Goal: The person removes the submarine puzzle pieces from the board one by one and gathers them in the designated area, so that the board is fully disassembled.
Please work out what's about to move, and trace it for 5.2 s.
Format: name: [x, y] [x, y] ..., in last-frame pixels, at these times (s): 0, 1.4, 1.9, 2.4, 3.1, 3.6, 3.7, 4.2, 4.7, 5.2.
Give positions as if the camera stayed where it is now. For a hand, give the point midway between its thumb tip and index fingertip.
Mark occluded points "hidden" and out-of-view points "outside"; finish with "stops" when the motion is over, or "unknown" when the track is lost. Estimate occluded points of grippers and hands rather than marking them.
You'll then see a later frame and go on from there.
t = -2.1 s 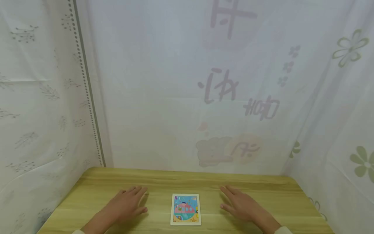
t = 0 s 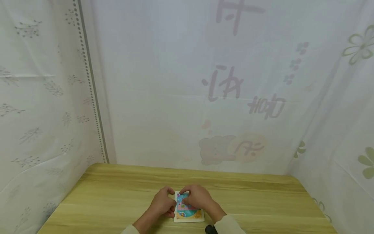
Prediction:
blue and purple corner puzzle piece: [181, 197] [181, 196] [180, 196] [181, 196] [189, 189] [212, 185] stops
right hand: [177, 201] [175, 199] [176, 198] [176, 197] [187, 191] [209, 185] [211, 185] [209, 184] [200, 188] [186, 199]

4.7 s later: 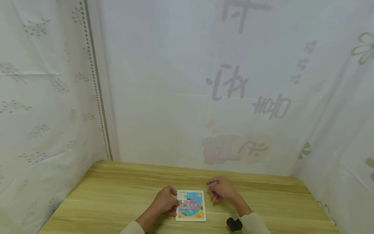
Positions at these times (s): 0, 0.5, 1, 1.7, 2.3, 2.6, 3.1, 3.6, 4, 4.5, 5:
blue edge puzzle piece: [191, 196] [191, 196] [190, 196] [190, 195] [190, 195] [198, 185] [226, 180] [228, 185] stops
right hand: [202, 188] [188, 198] [187, 199] [187, 197] [187, 198] [197, 190] [223, 181] [227, 186] [226, 186] [213, 188] [195, 198]

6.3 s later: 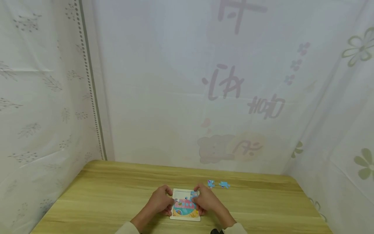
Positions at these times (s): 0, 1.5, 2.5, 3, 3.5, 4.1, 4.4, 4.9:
light blue corner puzzle piece: [195, 194] [196, 193] [237, 184] stops
right hand: [188, 198] [193, 195] [235, 186] [235, 186] [222, 182] [185, 198] [177, 204] [175, 206]

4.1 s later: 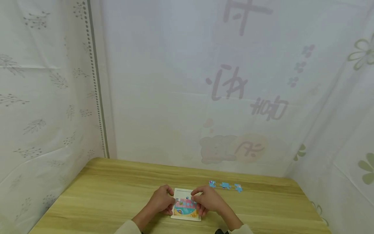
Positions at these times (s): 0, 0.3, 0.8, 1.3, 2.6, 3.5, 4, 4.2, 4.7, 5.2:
pink and blue submarine nose piece: [179, 203] [179, 203] [179, 203] [179, 201] [205, 194] [212, 197] stops
right hand: [186, 199] [178, 204] [176, 206] [176, 206] [202, 197] [210, 198] [196, 197] [189, 201] [184, 207] [183, 206]

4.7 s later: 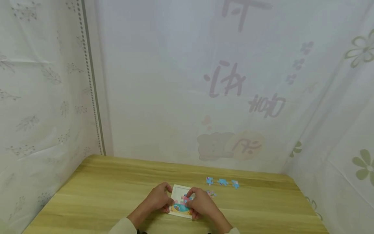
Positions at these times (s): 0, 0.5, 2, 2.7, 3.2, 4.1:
pink submarine body piece: [185, 200] [185, 200] [185, 199] [203, 192] [218, 191] [224, 195]
right hand: [181, 204] [181, 203] [180, 202] [198, 196] [216, 195] [221, 194]

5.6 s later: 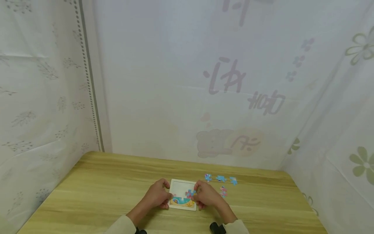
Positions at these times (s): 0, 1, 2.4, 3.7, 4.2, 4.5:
blue and pink submarine tail piece: [191, 194] [197, 191] [237, 195] stops
right hand: [188, 197] [194, 193] [236, 195] [178, 200] [171, 204] [171, 204]

